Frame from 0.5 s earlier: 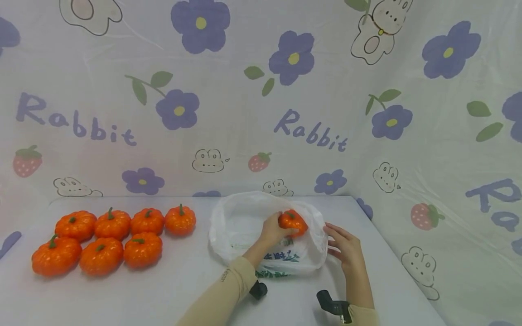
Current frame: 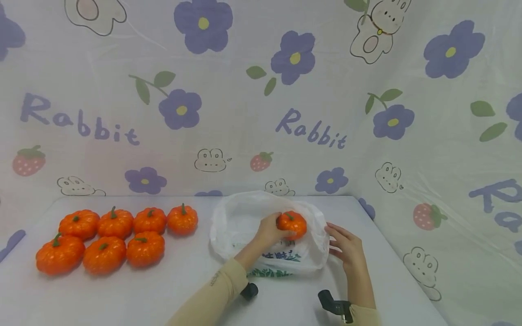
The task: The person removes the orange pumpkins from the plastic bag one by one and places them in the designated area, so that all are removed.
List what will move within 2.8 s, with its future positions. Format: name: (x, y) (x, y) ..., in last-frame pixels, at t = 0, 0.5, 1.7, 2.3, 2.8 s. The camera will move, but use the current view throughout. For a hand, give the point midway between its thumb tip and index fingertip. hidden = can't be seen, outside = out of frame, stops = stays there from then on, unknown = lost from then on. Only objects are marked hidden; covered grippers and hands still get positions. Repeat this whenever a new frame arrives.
small orange pumpkin: (291, 225) (281, 224) (229, 221) (191, 230) (183, 241)
left hand: (292, 217) (283, 214) (236, 214) (200, 222) (194, 232)

